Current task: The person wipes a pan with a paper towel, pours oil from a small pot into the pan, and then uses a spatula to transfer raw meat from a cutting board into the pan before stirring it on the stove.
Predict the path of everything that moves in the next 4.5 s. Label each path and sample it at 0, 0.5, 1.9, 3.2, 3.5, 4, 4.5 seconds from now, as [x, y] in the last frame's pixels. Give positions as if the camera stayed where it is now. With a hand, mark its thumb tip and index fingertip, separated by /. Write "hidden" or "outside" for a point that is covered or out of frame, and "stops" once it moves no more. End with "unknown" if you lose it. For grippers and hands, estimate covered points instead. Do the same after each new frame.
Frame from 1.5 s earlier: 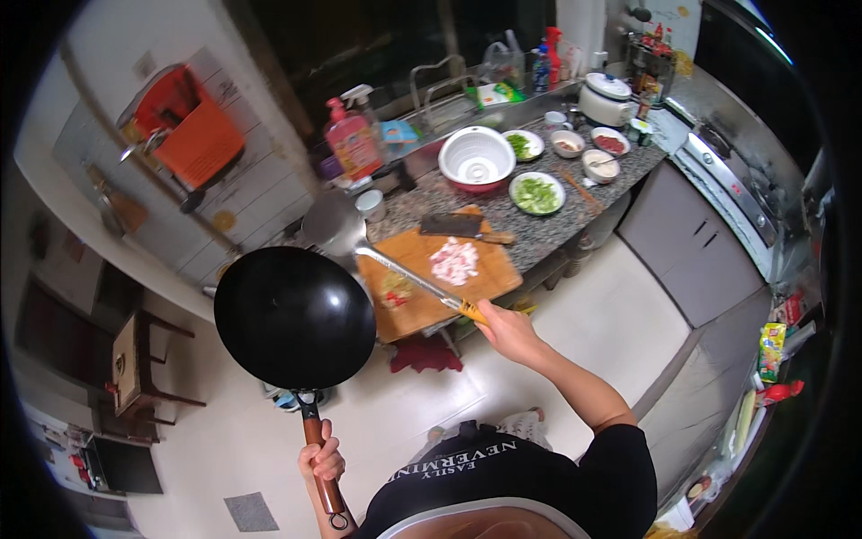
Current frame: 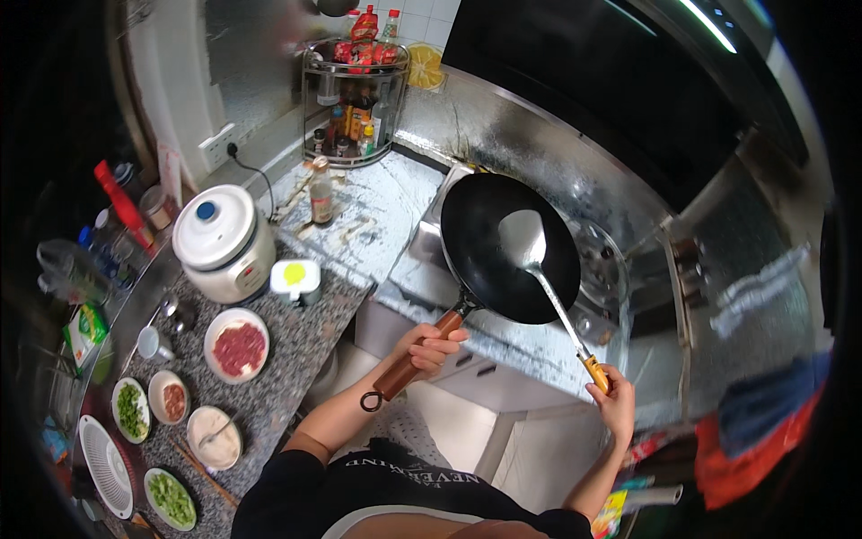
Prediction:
black wok with wooden handle: [509, 249] [506, 184] [503, 181] [497, 178] stops
metal spatula with yellow handle: [556, 303] [551, 208] [516, 207] stops
left hand: [436, 332]/[446, 336] [475, 225]/[481, 230] [424, 240]/[454, 249] [427, 219]/[436, 232] [423, 216]/[437, 229] [407, 245]/[437, 261] [372, 323]/[384, 329]
right hand: [589, 387]/[598, 372] [590, 256]/[595, 245] [468, 282]/[477, 290] [468, 279]/[473, 282] [469, 282]/[475, 282] [469, 282]/[479, 279] [555, 249]/[556, 218]

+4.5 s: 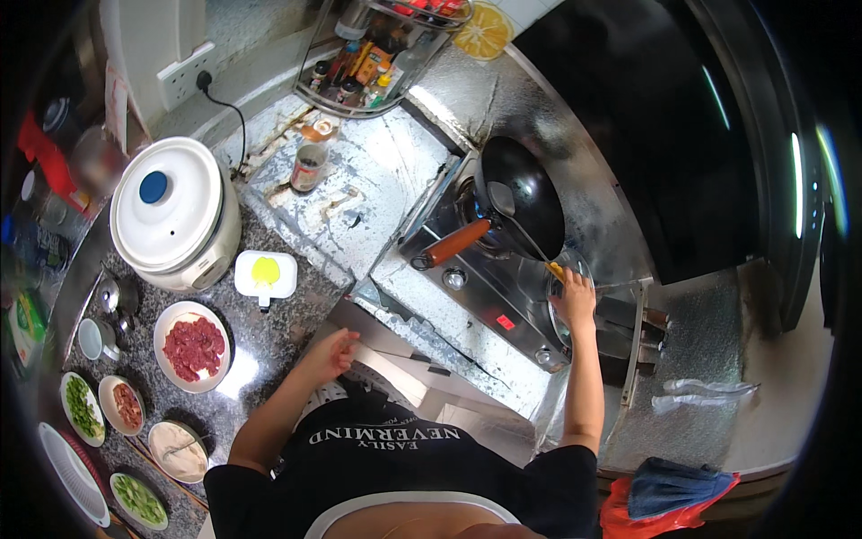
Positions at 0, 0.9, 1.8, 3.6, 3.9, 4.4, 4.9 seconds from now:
metal spatula with yellow handle: [531, 243] [553, 248] [564, 273] stops
left hand: [345, 331]/[357, 338] [314, 394]/[322, 403] [314, 404]/[325, 410] [332, 463]/[329, 461] [328, 479]/[321, 476] [309, 496]/[299, 488] [305, 491]/[295, 479]
right hand: [553, 298]/[566, 270] [574, 285]/[561, 291] [449, 357]/[442, 345] [395, 369]/[395, 370] [393, 386]/[393, 390] [403, 448]/[398, 463] [401, 446]/[396, 455]

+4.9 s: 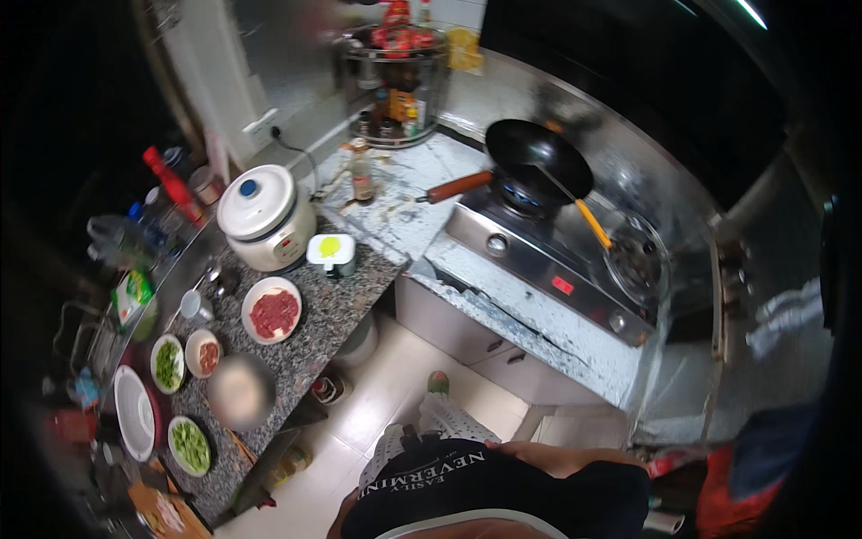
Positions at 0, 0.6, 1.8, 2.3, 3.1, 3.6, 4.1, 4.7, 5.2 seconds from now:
metal spatula with yellow handle: [572, 197] [572, 197] [595, 205] [565, 200] [565, 215] [565, 215] hidden hidden hidden
small white scrap: hidden hidden hidden hidden [231, 425] [231, 425] [262, 486] outside outside
left hand: [370, 489]/[364, 479] [372, 494]/[376, 499] [368, 476]/[375, 475] [376, 479]/[383, 479] [410, 501]/[407, 492] [262, 432]/[254, 427] [250, 408]/[247, 404] [319, 532]/[318, 536] outside
right hand: [471, 438]/[466, 451] [505, 391]/[500, 383] [610, 225]/[618, 238] [588, 234]/[593, 211] [405, 345]/[390, 334] [407, 401]/[396, 393] [408, 399]/[401, 390] [315, 512]/[309, 514] outside

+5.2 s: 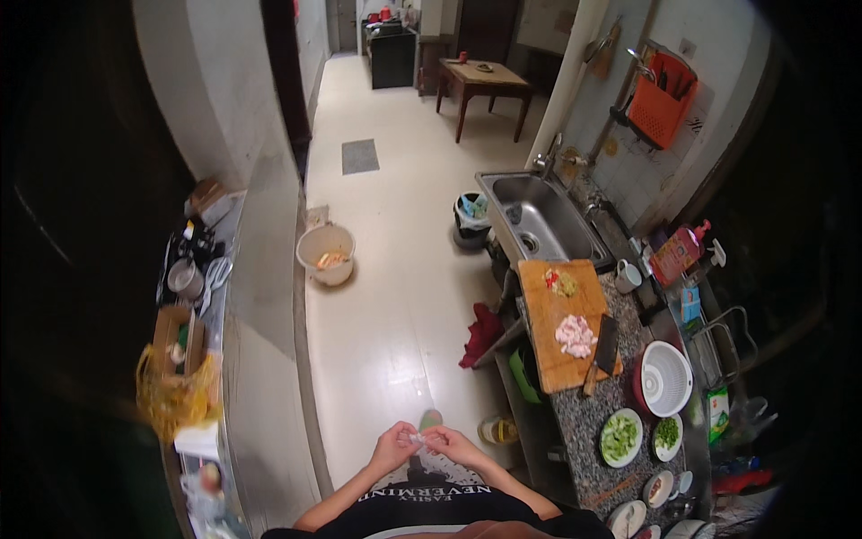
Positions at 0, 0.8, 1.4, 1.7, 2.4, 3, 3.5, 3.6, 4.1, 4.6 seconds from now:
small white scrap: [418, 438] [391, 204] [440, 151] [469, 146] hidden hidden hidden hidden hidden hidden
white paper towel: hidden hidden hidden hidden [586, 48] [592, 55] [553, 97] [544, 95] [464, 168] [434, 312]
left hand: [419, 444]/[414, 435] [392, 224]/[389, 221] [438, 168]/[437, 166] [466, 162]/[465, 159] [579, 55]/[575, 47] [590, 53]/[589, 44] [544, 94]/[543, 97] [539, 90]/[540, 93] [454, 172]/[455, 182] [504, 285]/[513, 302]
right hand: [427, 443]/[421, 437] [403, 224]/[402, 224] [456, 188]/[457, 190] [475, 178]/[479, 179] [480, 171]/[483, 175] [478, 169]/[481, 174] [469, 165]/[472, 170] [468, 167]/[471, 173] [462, 161]/[480, 185] [407, 325]/[421, 332]

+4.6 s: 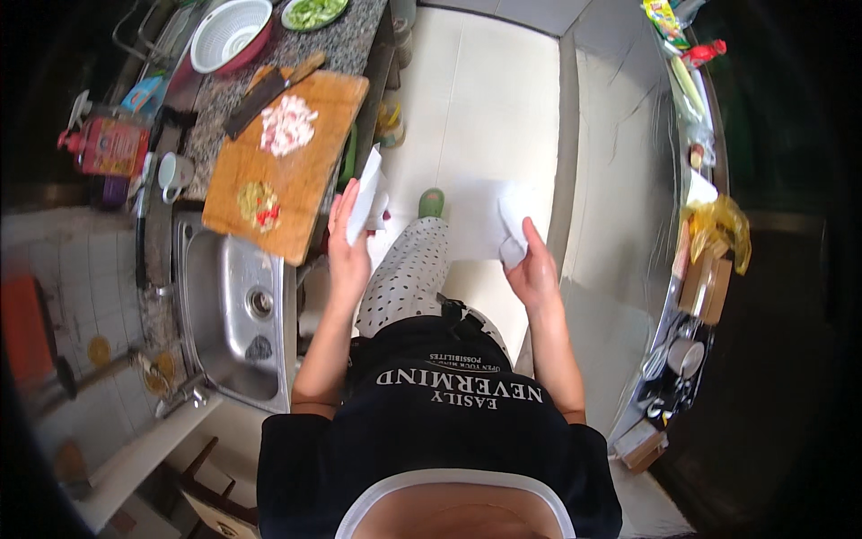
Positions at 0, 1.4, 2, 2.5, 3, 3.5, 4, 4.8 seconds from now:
white paper towel: [488, 220] outside outside outside hidden hidden hidden outside
left hand: [364, 219]/[362, 189] outside outside outside unknown
right hand: [528, 217]/[503, 208] outside outside outside stops

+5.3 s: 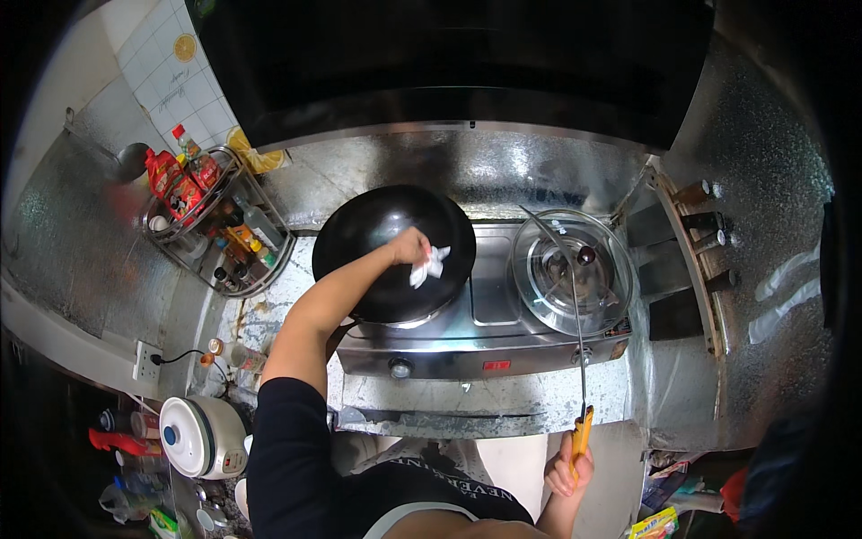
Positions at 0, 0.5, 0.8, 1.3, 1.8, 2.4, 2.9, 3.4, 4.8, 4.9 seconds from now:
metal spatula with yellow handle: [579, 337] [577, 334] [566, 332] [511, 308] [436, 292] [413, 304] [407, 389] [462, 447] [559, 347] [561, 349]
white paper towel: [428, 265] [406, 255] [414, 255] [312, 257] [303, 523] outside outside outside hidden hidden
small steel oil pot: [210, 495] [210, 495] [210, 495] [210, 495] [210, 495] [210, 495] [210, 495] [204, 493] [356, 233] [356, 232]
left hand: [426, 259]/[427, 257] [399, 248]/[399, 247] [405, 256]/[404, 252] [304, 263]/[303, 258] [304, 527]/[301, 528] outside [227, 508]/[231, 505] [215, 496]/[220, 498] [339, 217]/[336, 236] [341, 213]/[338, 233]
right hand: [587, 456]/[570, 458] [586, 459]/[569, 458] [582, 458]/[565, 456] [549, 404]/[544, 399] [483, 308]/[477, 319] [455, 322]/[445, 338] [458, 413]/[446, 418] [501, 467]/[491, 468] [530, 444]/[527, 440] [530, 444]/[528, 440]

